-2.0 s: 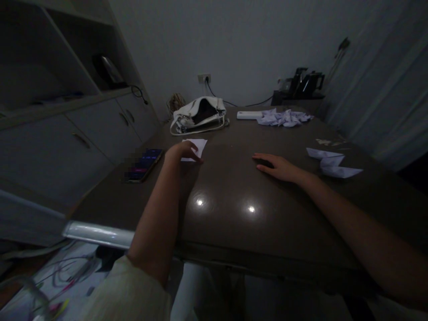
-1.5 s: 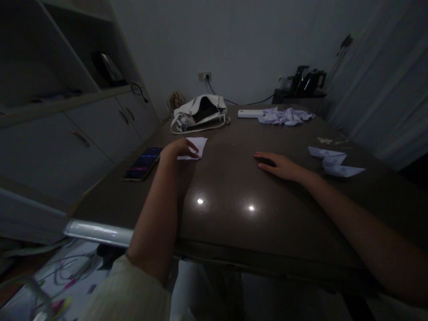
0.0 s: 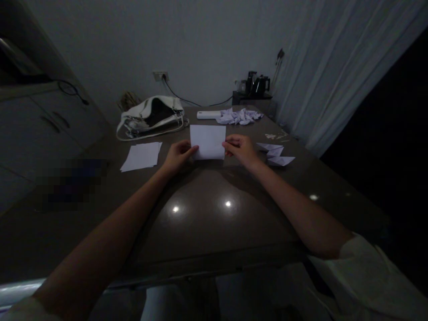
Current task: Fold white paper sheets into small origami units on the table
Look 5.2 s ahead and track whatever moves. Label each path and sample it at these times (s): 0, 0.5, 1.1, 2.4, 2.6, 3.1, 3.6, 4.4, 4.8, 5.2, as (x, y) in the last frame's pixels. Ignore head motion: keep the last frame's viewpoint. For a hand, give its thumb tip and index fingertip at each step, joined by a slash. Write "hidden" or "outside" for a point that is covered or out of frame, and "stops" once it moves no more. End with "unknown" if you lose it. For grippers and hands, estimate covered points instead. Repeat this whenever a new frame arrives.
white paper sheet: (208, 143) (208, 156) (208, 169) (209, 171) (209, 172) stops
left hand: (199, 147)/(195, 150) (202, 157)/(197, 154) (194, 161)/(199, 164) (205, 169)/(203, 164) (204, 169)/(204, 164) (203, 170)/(204, 164) (203, 170)/(205, 166) (203, 170)/(206, 168) (204, 168)/(209, 168) (208, 172)/(210, 169)
right hand: (219, 143)/(224, 144) (221, 154)/(222, 151) (225, 164)/(220, 166) (218, 170)/(215, 165) (216, 171)/(214, 166) (215, 173)/(213, 167) (215, 174)/(213, 167) (215, 167)/(213, 168) stops

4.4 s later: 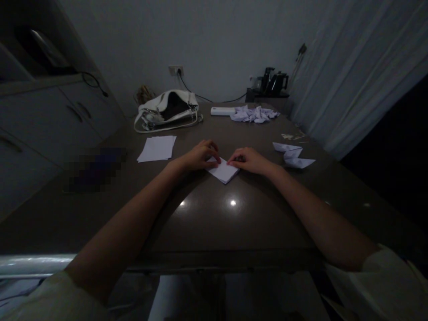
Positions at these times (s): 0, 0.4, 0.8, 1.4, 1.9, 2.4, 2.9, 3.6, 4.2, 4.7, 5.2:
left hand: (217, 166)/(220, 164) (219, 164)/(223, 164) (223, 168)/(225, 165) (224, 168)/(224, 165) (224, 168)/(225, 164) (223, 168)/(224, 165) (224, 168)/(225, 165) (225, 172)/(229, 168) stops
right hand: (230, 164)/(227, 165) (230, 167)/(230, 168) (230, 166)/(228, 168) (231, 164)/(231, 163) (233, 167)/(233, 167) (234, 174)/(235, 172) (238, 179)/(239, 179) (235, 173)/(234, 172) (234, 167)/(234, 167) (234, 165)/(234, 165) (235, 159)/(234, 160)

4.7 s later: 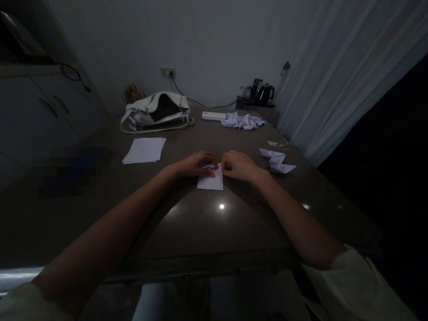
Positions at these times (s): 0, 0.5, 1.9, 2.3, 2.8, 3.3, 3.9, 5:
white paper sheet: (211, 177) (211, 178) (210, 179) (209, 179) (210, 180) (210, 179) (211, 179) (215, 166)
left hand: (215, 176)/(218, 170) (216, 176)/(218, 170) (216, 177)/(218, 169) (216, 176)/(218, 170) (215, 177)/(218, 170) (216, 177)/(218, 170) (216, 177)/(218, 171) (211, 167)/(214, 156)
right hand: (223, 170)/(223, 169) (224, 164)/(223, 165) (225, 178)/(224, 179) (225, 187)/(223, 189) (223, 184)/(220, 184) (224, 175)/(223, 175) (229, 163)/(227, 164) (224, 162)/(223, 160)

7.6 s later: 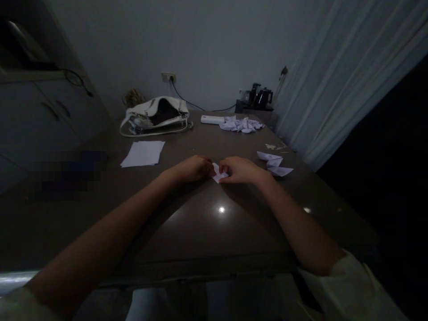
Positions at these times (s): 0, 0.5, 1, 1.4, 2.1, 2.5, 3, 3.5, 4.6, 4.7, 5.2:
right hand: (221, 181)/(221, 173) (221, 166)/(221, 166) (222, 167)/(221, 167) (224, 164)/(222, 165) (225, 176)/(225, 176) (228, 182)/(228, 182) (226, 177)/(224, 177) (224, 168)/(222, 168) (227, 169)/(225, 169) (227, 170)/(225, 171) (229, 179)/(226, 180)

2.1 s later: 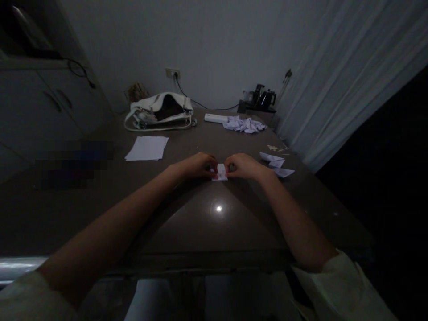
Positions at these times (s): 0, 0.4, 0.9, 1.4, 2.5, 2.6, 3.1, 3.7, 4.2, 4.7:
left hand: (216, 177)/(217, 174) (216, 178)/(216, 174) (216, 178)/(216, 175) (216, 177)/(217, 175) (217, 178)/(217, 174) (217, 177)/(217, 174) (218, 177)/(217, 174) (217, 177)/(216, 174) (218, 181)/(217, 174) (218, 167)/(213, 171)
right hand: (228, 175)/(228, 174) (231, 180)/(231, 180) (229, 175)/(227, 175) (227, 166)/(225, 166) (230, 168)/(228, 168) (230, 168)/(228, 169) (232, 177)/(229, 179) (226, 168)/(224, 168) (226, 160)/(223, 160) (226, 153)/(225, 156)

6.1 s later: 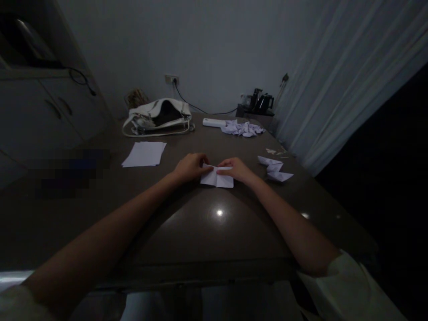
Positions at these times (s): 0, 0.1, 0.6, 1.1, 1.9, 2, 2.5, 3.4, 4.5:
left hand: (213, 168)/(208, 165) (215, 170)/(208, 167) (216, 173)/(208, 170) (212, 176)/(208, 168) (212, 181)/(215, 177) (213, 181)/(215, 178) stops

